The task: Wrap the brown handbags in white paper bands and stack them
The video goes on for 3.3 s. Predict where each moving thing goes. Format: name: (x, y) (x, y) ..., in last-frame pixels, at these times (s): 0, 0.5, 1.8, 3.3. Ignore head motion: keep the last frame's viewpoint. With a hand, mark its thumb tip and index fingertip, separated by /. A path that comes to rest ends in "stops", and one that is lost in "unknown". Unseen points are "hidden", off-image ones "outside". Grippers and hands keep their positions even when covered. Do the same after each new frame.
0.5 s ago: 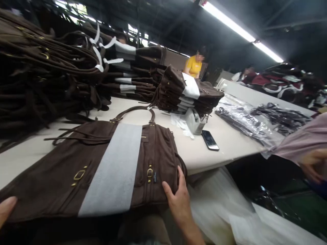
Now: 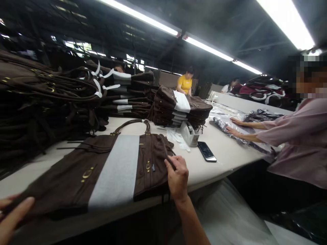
right hand: (168, 161)/(166, 158) (175, 172)/(166, 169) (159, 161)/(158, 158) (167, 178)/(168, 185)

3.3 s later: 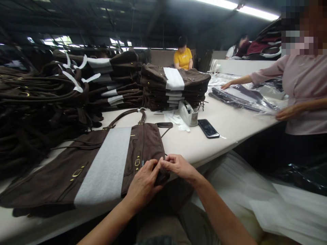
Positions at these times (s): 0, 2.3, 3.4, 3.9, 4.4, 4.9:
brown handbag with white paper band: (97, 167) (105, 169) (125, 152) (89, 170) (72, 174) (84, 169)
left hand: (162, 179)/(164, 159) (165, 164)/(165, 162) (131, 182)/(138, 173) (29, 209)/(30, 196) (33, 203)/(36, 188) (18, 191)/(36, 190)
right hand: (161, 162)/(165, 168) (143, 133)/(148, 126) (132, 132)/(142, 123) (42, 192)/(22, 178) (48, 187)/(28, 177) (56, 187)/(26, 186)

